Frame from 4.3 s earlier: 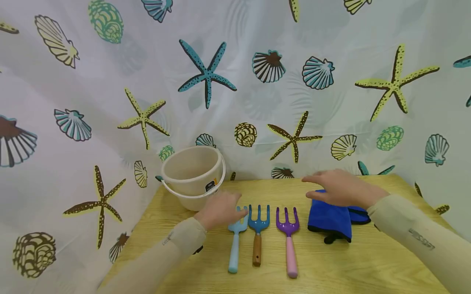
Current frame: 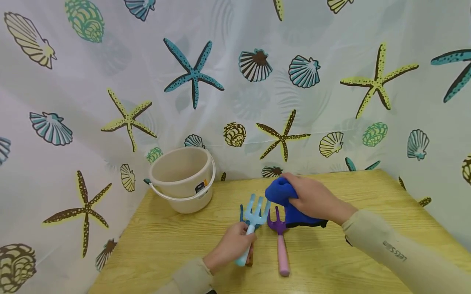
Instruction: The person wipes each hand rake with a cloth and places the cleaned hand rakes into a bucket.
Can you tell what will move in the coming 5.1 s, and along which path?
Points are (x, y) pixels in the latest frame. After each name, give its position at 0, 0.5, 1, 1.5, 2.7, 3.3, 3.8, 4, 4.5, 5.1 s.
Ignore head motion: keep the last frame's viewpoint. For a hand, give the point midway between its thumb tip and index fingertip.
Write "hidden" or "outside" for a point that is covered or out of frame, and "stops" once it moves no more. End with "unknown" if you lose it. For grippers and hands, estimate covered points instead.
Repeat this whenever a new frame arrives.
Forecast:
light blue hand rake: (251, 229) (256, 230) (259, 233) (257, 229) (261, 228) (261, 230) (254, 226) stops
blue cloth with black trim: (292, 205) (280, 226) (280, 227) (266, 203) (269, 201) (280, 223) (284, 235) (281, 227) (278, 206) (281, 221)
left hand: (256, 231) (263, 230) (267, 235) (265, 231) (269, 230) (270, 231) (264, 227) stops
right hand: (283, 185) (261, 210) (266, 209) (266, 197) (266, 198) (273, 213) (270, 216) (271, 217) (276, 205) (271, 202)

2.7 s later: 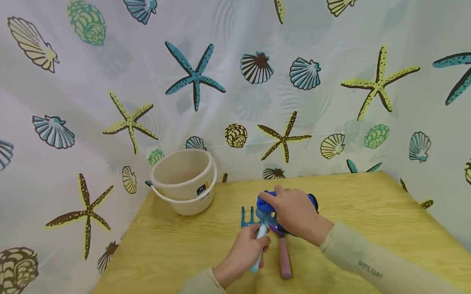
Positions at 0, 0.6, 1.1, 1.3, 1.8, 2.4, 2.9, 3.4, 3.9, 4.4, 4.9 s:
blue cloth with black trim: (270, 203) (282, 225) (286, 237) (283, 230) (279, 208) (282, 223) (286, 235) (275, 206) (267, 217) (270, 213) (263, 217)
right hand: (267, 200) (275, 215) (272, 218) (273, 219) (277, 207) (272, 204) (263, 213) (273, 203) (265, 210) (266, 207) (255, 213)

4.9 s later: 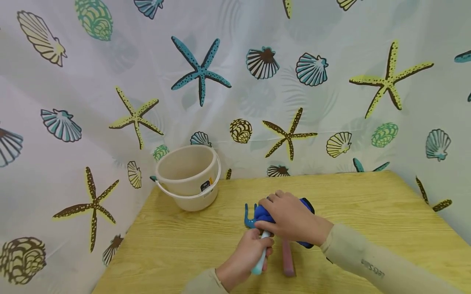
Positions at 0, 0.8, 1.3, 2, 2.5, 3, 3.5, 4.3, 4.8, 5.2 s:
light blue hand rake: (266, 235) (261, 228) (260, 228) (261, 225) (259, 229) (262, 228) (259, 230) (256, 224) stops
blue cloth with black trim: (266, 215) (273, 220) (273, 222) (269, 196) (261, 215) (266, 204) (261, 216) (268, 216) (274, 206) (270, 206)
left hand: (274, 231) (271, 228) (270, 225) (269, 223) (270, 227) (271, 229) (269, 228) (266, 224) stops
right hand: (258, 210) (261, 208) (260, 209) (268, 197) (258, 210) (266, 202) (261, 213) (266, 213) (274, 206) (269, 206)

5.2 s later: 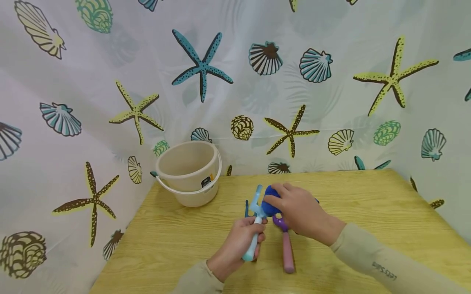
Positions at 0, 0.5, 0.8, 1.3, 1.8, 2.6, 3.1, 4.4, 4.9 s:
light blue hand rake: (258, 220) (262, 225) (261, 225) (261, 228) (265, 227) stops
blue cloth with black trim: (271, 203) (269, 207) (273, 190) (262, 213) (270, 193) (272, 220) (274, 210) (268, 209) (268, 215)
left hand: (268, 221) (270, 226) (270, 225) (271, 226) (275, 228) stops
right hand: (270, 203) (270, 207) (269, 195) (262, 209) (268, 197) (272, 212) (276, 206) (268, 204) (269, 209)

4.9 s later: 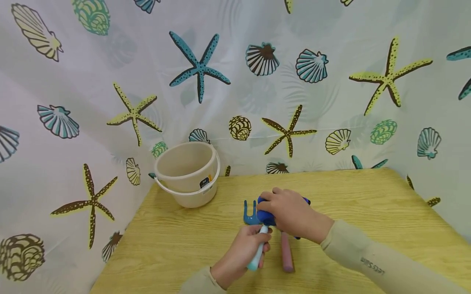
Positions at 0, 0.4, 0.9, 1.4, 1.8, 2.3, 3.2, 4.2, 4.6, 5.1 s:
blue cloth with black trim: (266, 215) (270, 204) (272, 213) (277, 200) (274, 219) (272, 218) (271, 219) (275, 216) (279, 200) (269, 211)
right hand: (267, 209) (268, 202) (271, 211) (276, 203) (275, 215) (272, 213) (265, 216) (275, 214) (278, 202) (267, 207)

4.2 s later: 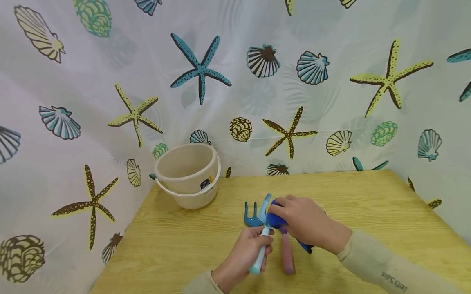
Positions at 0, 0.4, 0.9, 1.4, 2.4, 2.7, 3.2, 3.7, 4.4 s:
blue cloth with black trim: (276, 217) (280, 202) (270, 213) (276, 196) (271, 218) (280, 225) (283, 226) (285, 216) (278, 217)
right hand: (276, 215) (279, 203) (268, 209) (274, 197) (266, 211) (275, 218) (278, 218) (285, 214) (277, 214)

